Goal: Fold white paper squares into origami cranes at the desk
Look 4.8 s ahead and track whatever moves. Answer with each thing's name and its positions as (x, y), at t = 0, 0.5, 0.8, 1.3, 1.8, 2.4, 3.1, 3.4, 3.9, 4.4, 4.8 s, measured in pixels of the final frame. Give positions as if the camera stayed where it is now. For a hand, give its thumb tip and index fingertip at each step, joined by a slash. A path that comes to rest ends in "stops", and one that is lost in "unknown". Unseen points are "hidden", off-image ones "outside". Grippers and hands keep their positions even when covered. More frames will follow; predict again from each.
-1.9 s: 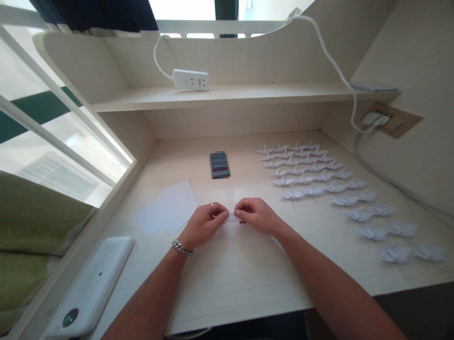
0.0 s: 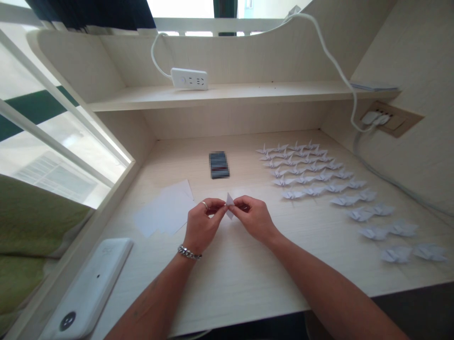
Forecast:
left hand: (228, 207)/(225, 204) (227, 208)/(226, 207) (227, 208)/(228, 206) (234, 211)/(236, 208) (232, 207)/(231, 204) (229, 205)/(229, 206) (229, 205)/(230, 206) (229, 206)/(229, 209) (228, 204)/(228, 208) (229, 204)/(227, 202) (226, 202)/(224, 202)
right hand: (230, 206)/(230, 207) (230, 207)/(228, 204) (231, 205)/(227, 202) (234, 198)/(233, 200) (232, 201)/(232, 200) (231, 203)/(231, 203) (230, 204)/(230, 204) (229, 205)/(230, 203) (225, 211)/(226, 206) (225, 215)/(225, 208) (220, 226)/(227, 229)

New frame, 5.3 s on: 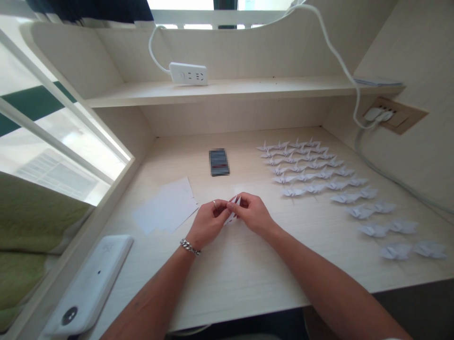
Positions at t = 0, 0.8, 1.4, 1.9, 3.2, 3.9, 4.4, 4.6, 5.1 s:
left hand: (234, 207)/(236, 210) (232, 212)/(232, 216) (231, 213)/(230, 218) (230, 213)/(229, 217) (233, 210)/(231, 217) (236, 210)/(234, 214) (229, 204)/(221, 194) (231, 207)/(222, 197) (230, 206)/(224, 201)
right hand: (229, 204)/(229, 205) (230, 198)/(233, 209) (230, 204)/(233, 208) (240, 188)/(235, 203) (235, 195)/(233, 206) (231, 206)/(234, 210) (229, 209)/(230, 214) (230, 203)/(231, 208) (231, 204)/(234, 201)

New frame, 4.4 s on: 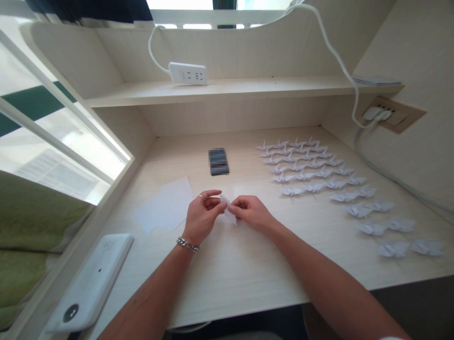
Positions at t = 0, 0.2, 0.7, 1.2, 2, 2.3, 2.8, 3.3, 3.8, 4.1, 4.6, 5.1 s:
left hand: (229, 203)/(221, 193) (230, 206)/(222, 196) (230, 205)/(223, 201) (230, 207)/(227, 204) (229, 211)/(230, 209) (229, 211)/(231, 208) (232, 207)/(231, 206) (232, 209)/(230, 207) (232, 211)/(227, 207) (232, 210)/(224, 206) (231, 206)/(224, 203) (229, 206)/(221, 202)
right hand: (228, 208)/(230, 213) (229, 202)/(230, 207) (230, 203)/(233, 200) (230, 205)/(233, 201) (234, 209)/(231, 206) (232, 208)/(233, 205) (231, 208)/(234, 205) (231, 207)/(234, 204) (231, 207)/(234, 202) (230, 206)/(233, 201) (229, 206)/(236, 200) (232, 206)/(237, 199)

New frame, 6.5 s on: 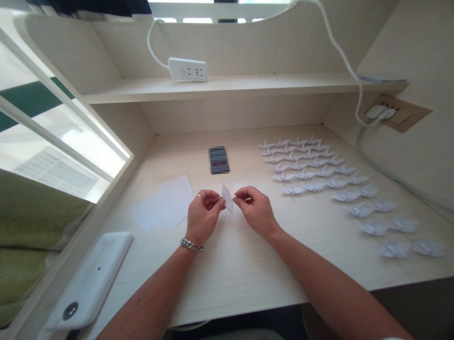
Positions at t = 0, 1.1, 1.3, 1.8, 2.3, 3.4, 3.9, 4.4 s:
partly folded white paper crane: (227, 198) (229, 203) (230, 206) stops
left hand: (227, 200)/(218, 198) (230, 206)/(227, 205) (231, 208)/(228, 206) (228, 209)/(229, 207) (230, 205)/(230, 203) (228, 205)/(229, 206) stops
right hand: (235, 199)/(235, 197) (229, 204)/(230, 203) (230, 206)/(230, 204) (231, 204)/(231, 204) (232, 204)/(232, 200) (230, 204)/(230, 205) stops

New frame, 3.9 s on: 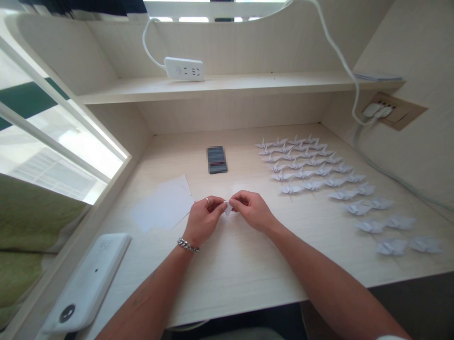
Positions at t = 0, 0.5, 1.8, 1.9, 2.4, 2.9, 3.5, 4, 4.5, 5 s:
partly folded white paper crane: (228, 208) (228, 209) (226, 206) (226, 206) (226, 207) (224, 202) (223, 197) stops
right hand: (230, 202)/(229, 205) (229, 202)/(229, 205) (230, 202)/(229, 205) (229, 202)/(228, 205) (229, 202)/(229, 206) (230, 202)/(227, 201) (228, 201)/(226, 197) stops

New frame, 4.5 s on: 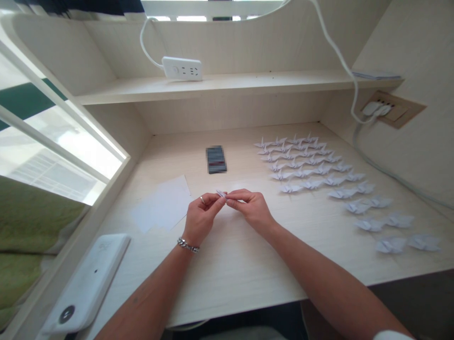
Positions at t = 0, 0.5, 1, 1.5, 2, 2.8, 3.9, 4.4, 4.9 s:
partly folded white paper crane: (221, 195) (225, 195) (225, 197) (224, 197) (226, 201) (228, 200) (223, 198) (222, 206) (222, 201)
left hand: (225, 200)/(225, 201) (227, 199)/(225, 199) (224, 197)/(222, 197) (223, 199)/(221, 198) (225, 203)/(225, 200) (227, 200)/(226, 196) (225, 200)/(217, 192) (224, 201)/(221, 204) (224, 199)/(222, 200)
right hand: (227, 201)/(226, 196) (229, 197)/(226, 197) (228, 199)/(226, 198) (225, 201)/(225, 200) (227, 199)/(230, 199) (228, 197)/(230, 195) (222, 206)/(225, 205) (222, 208)/(226, 215) (223, 205)/(225, 208)

